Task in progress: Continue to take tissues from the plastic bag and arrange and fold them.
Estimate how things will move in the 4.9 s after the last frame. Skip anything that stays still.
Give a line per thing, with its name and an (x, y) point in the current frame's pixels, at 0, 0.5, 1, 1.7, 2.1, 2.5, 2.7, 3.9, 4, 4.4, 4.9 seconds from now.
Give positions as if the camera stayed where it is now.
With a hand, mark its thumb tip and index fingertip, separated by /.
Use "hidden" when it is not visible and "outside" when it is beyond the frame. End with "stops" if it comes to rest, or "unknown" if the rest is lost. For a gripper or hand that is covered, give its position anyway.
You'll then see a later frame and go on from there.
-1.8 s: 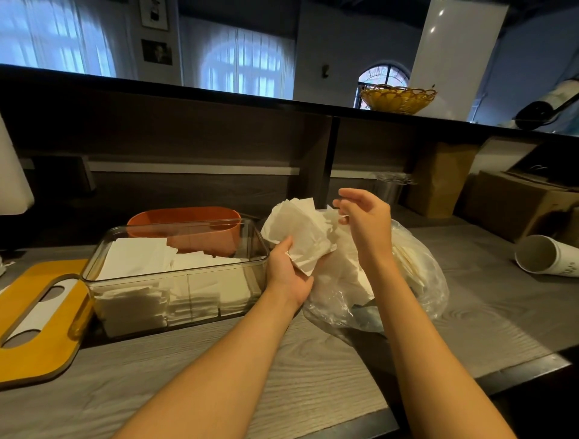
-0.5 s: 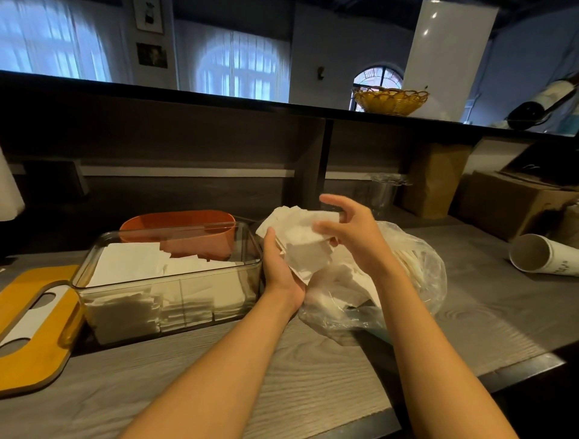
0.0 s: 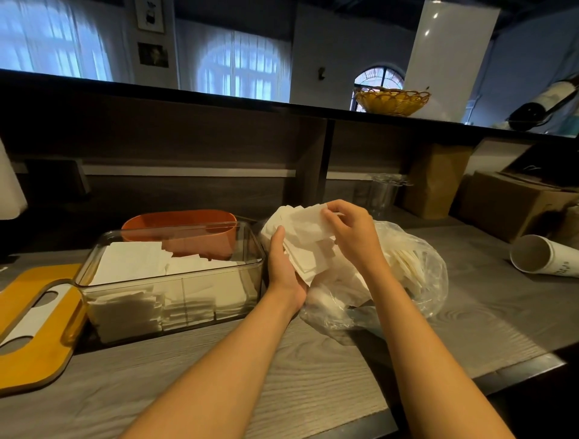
stack of white tissues: (301, 239) (305, 235) (297, 235) (296, 236) (303, 231) (312, 229) (300, 233) (294, 226) (297, 225) (295, 234) (297, 233)
left hand: (283, 228)/(307, 226) (276, 227)/(299, 226) (298, 235)/(299, 228) (282, 229)/(305, 225) (303, 246)/(308, 231) (298, 241)/(301, 230) (292, 237)/(297, 229) (296, 233)/(286, 223) (291, 229)/(288, 224) (286, 231)/(287, 233) (285, 231)/(295, 229)
right hand: (325, 208)/(317, 211) (333, 194)/(324, 198) (326, 207)/(320, 209) (311, 219)/(310, 214) (331, 214)/(326, 212) (344, 210)/(339, 212) (379, 200)/(377, 195) (319, 221)/(318, 225) (322, 215)/(323, 213) (323, 220)/(321, 224) (358, 197)/(357, 191)

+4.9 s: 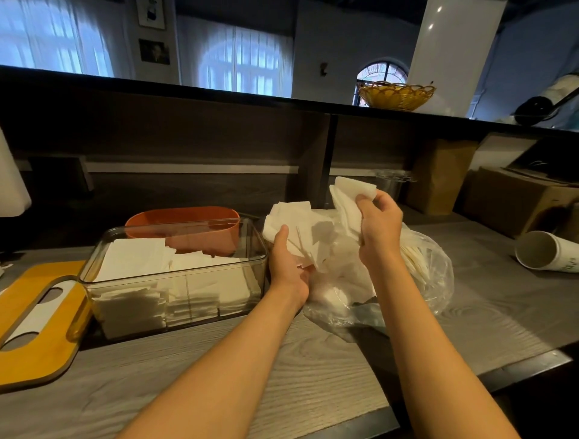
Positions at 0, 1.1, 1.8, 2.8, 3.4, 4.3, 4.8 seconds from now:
stack of white tissues: (300, 229) (290, 233) (309, 225) (315, 227) (317, 227) (314, 225) (310, 225)
left hand: (288, 227)/(299, 225) (278, 231)/(296, 230) (282, 225)/(304, 223) (292, 226)/(308, 226) (305, 230)/(309, 229) (322, 238)/(315, 230) (316, 237)/(307, 228)
right hand: (362, 193)/(361, 187) (315, 242)/(306, 228) (327, 203)/(323, 201) (332, 214)/(336, 205) (337, 209)/(340, 204) (328, 211)/(357, 180) (326, 218)/(329, 217)

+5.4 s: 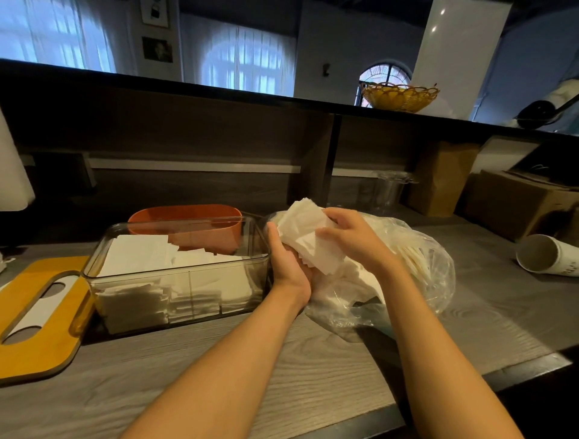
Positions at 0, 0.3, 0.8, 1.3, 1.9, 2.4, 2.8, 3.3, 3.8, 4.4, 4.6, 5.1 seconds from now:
stack of white tissues: (308, 235) (303, 237) (336, 223) (317, 235) (318, 234) (329, 225) (320, 228) (322, 230) (337, 223) (318, 228) (318, 227) (335, 215)
left hand: (271, 224)/(305, 219) (274, 222)/(308, 218) (302, 226)/(309, 227) (286, 223)/(316, 222) (290, 223)/(322, 220) (303, 234)/(308, 224) (294, 224)/(312, 221) (310, 229)/(315, 220) (282, 226)/(307, 217) (310, 221)/(311, 213) (323, 225)/(316, 212) (344, 237)/(318, 205)
right hand: (315, 226)/(309, 223) (304, 240)/(309, 212) (361, 204)/(361, 189) (327, 227)/(320, 214) (320, 233)/(320, 211) (341, 212)/(341, 198) (319, 216)/(321, 207) (322, 220)/(322, 210) (355, 199)/(361, 183) (320, 220)/(316, 217) (320, 219)/(319, 207) (343, 199)/(337, 190)

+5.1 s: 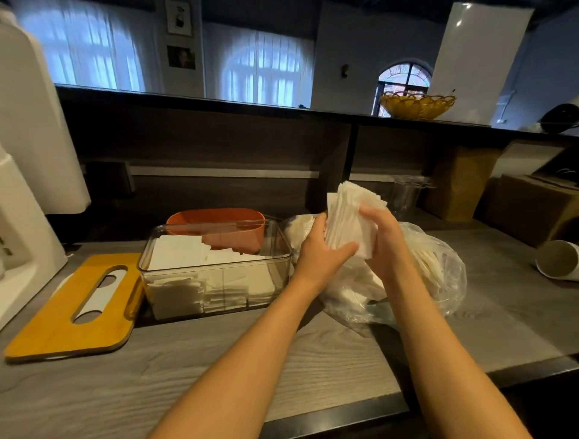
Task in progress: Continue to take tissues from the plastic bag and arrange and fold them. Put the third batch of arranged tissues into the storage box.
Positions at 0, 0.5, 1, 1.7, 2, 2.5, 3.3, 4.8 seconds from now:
stack of white tissues: (351, 220) (303, 287) (236, 323) (239, 335) (238, 338) (235, 340) (235, 343) (228, 348)
left hand: (358, 240)/(335, 210) (294, 293)/(287, 256) (225, 332)/(222, 295) (203, 290)/(208, 285) (208, 290)/(213, 281) (199, 291)/(208, 282) (201, 297)/(201, 279) (248, 365)/(253, 291)
right hand: (358, 205)/(353, 197) (320, 298)/(315, 270) (233, 331)/(245, 286) (264, 289)/(255, 305) (264, 290)/(255, 299) (259, 290)/(254, 286) (255, 288)/(253, 289) (267, 279)/(249, 278)

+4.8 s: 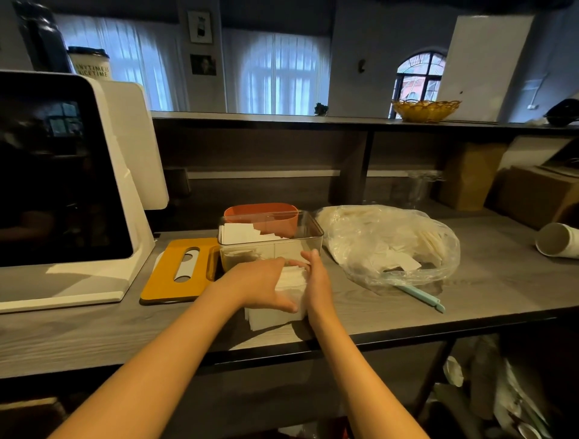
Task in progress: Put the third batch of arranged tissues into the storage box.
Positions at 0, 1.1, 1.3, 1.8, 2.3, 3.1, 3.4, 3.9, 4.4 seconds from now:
stack of white tissues: (282, 297) (266, 275) (259, 280) (264, 282) (270, 289) (272, 294) (274, 297) (277, 303) (281, 292)
left hand: (297, 307)/(296, 260) (249, 254)/(250, 264) (246, 258)/(246, 261) (255, 288)/(243, 258) (241, 268)/(244, 256) (244, 271)/(241, 255) (249, 269)/(256, 267) (257, 266)/(271, 278) (277, 295)/(262, 254)
right hand: (307, 250)/(293, 250) (261, 277)/(261, 255) (263, 291)/(255, 281) (273, 288)/(278, 258) (282, 260)/(278, 258) (292, 266)/(288, 262) (283, 263)/(281, 260) (291, 265)/(290, 285) (300, 268)/(292, 275)

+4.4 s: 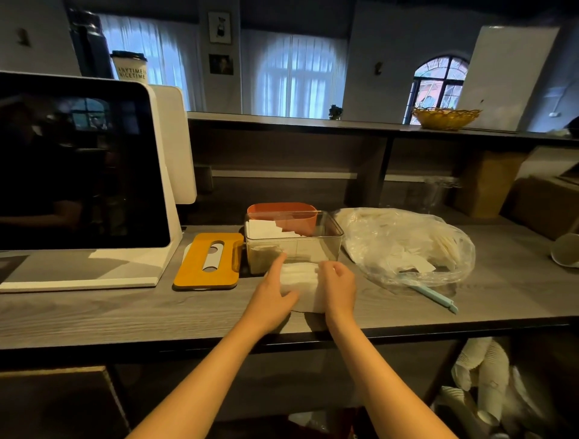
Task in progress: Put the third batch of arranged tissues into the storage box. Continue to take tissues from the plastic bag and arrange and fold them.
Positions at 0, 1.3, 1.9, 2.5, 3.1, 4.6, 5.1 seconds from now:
stack of white tissues: (303, 286) (310, 295) (305, 244) (322, 215) (321, 215) (331, 228) (331, 228)
left hand: (299, 288)/(286, 250) (299, 260)/(309, 265) (293, 243)/(296, 232) (323, 221)/(318, 213) (315, 217)/(305, 221) (341, 180)/(350, 196) (406, 242)/(396, 229)
right hand: (321, 264)/(314, 270) (330, 259)/(325, 279) (306, 230)/(312, 224) (323, 196)/(327, 205) (319, 206)/(327, 204) (371, 193)/(356, 200) (440, 229)/(423, 244)

